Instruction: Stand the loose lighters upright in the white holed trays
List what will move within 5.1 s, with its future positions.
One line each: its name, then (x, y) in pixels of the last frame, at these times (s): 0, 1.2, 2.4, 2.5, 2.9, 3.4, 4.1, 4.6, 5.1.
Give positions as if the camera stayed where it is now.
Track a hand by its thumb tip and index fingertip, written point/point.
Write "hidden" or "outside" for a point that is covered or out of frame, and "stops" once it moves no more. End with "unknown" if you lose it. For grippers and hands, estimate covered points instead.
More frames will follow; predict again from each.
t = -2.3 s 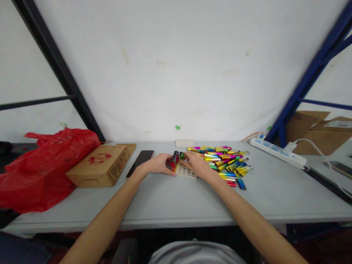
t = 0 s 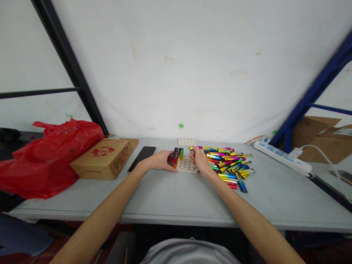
gold lighter: (194, 153) (193, 152) (181, 157) stops
blue and gold lighter: hidden hidden hidden hidden (213, 154) (207, 143) (199, 147) (197, 153) (194, 152)
right hand: (192, 145)/(194, 157) (191, 144)/(186, 150) (181, 157)/(185, 158) (187, 154)/(190, 155) (212, 159)/(210, 155) (208, 143)/(205, 143) (193, 145)/(193, 151) (196, 147)/(199, 159) (194, 145)/(188, 154)

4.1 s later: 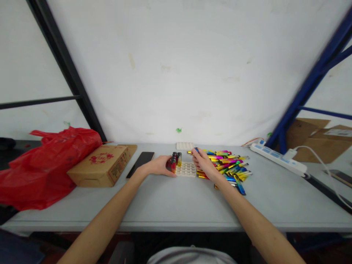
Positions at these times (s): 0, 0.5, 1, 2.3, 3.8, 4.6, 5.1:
blue and gold lighter: (197, 151) (195, 157) (193, 156) (179, 162) (179, 162) (179, 162) hidden
blue and gold lighter: hidden hidden hidden (200, 152) (199, 152) (190, 156) (180, 163)
right hand: (191, 149)/(192, 156) (194, 151)/(197, 163) (192, 149)/(187, 158) (198, 154)/(198, 154) (193, 148)/(196, 157) (186, 156)/(186, 160) (179, 164)/(182, 167)

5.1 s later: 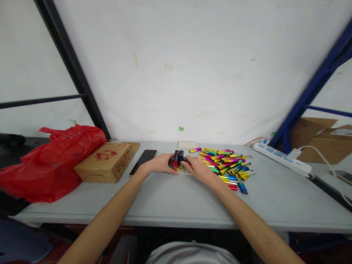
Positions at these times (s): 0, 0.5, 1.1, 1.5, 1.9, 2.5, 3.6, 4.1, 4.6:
magenta and gold lighter: (195, 150) (195, 150) (197, 149) (197, 151) (197, 148) (198, 147) (186, 163) (182, 165) (179, 165)
right hand: (181, 162)/(184, 165) (179, 164)/(185, 165) (196, 153)/(195, 151) (195, 156)/(196, 153) (196, 147)/(195, 146) (195, 144)/(194, 150) (184, 160)/(187, 166) (180, 166)/(185, 168) (206, 151)/(204, 150)

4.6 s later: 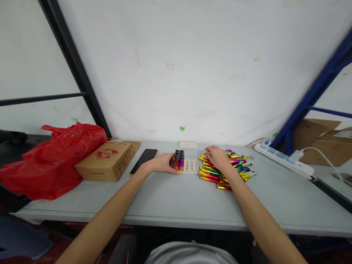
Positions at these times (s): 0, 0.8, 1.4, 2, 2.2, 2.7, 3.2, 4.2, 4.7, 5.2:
light blue and gold lighter: (208, 151) (202, 149) (201, 148) (203, 152) (199, 150) (189, 156) stops
green and gold lighter: hidden hidden hidden hidden (211, 151) (211, 151) (211, 151) (207, 146) (202, 152) (203, 152)
right hand: (207, 151)/(205, 150) (198, 148)/(202, 146) (196, 146)/(197, 154) (196, 148)/(201, 158) (193, 149)/(193, 155) (187, 155)/(190, 159) (192, 155)/(192, 156) (204, 147)/(204, 143) (201, 143)/(198, 147) (198, 149)/(203, 158)

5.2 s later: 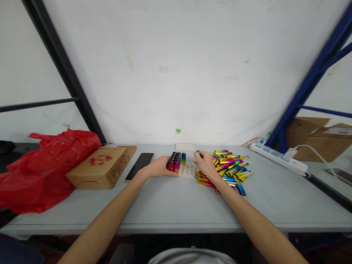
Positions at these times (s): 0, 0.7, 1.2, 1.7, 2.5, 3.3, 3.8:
green and gold lighter: (200, 154) (186, 159) (184, 160) stops
green and gold lighter: hidden hidden hidden (210, 153) (200, 149) (199, 155) (194, 154)
right hand: (195, 152)/(199, 160) (185, 156)/(189, 162) (182, 161)/(186, 163) (212, 156)/(211, 154) (198, 149)/(199, 147) (193, 153)/(200, 161) (190, 154)/(192, 161)

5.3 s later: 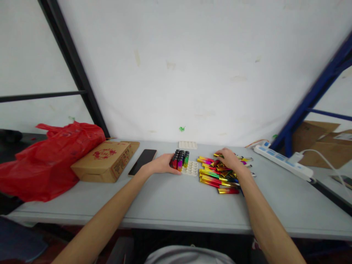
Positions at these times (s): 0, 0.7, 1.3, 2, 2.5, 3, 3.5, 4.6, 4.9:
green and gold lighter: (218, 155) (203, 153) (197, 155) (197, 156) (192, 163) (186, 163) stops
magenta and gold lighter: hidden (224, 152) (224, 152) (224, 152) (224, 152) (224, 152) (220, 152) (201, 154) (198, 156)
right hand: (218, 156)/(214, 154) (201, 146)/(200, 153) (194, 148)/(195, 159) (197, 147)/(196, 160) (190, 158)/(193, 162) (183, 164)/(189, 164) (221, 152)/(219, 150) (198, 148)/(198, 157) (196, 147)/(196, 158)

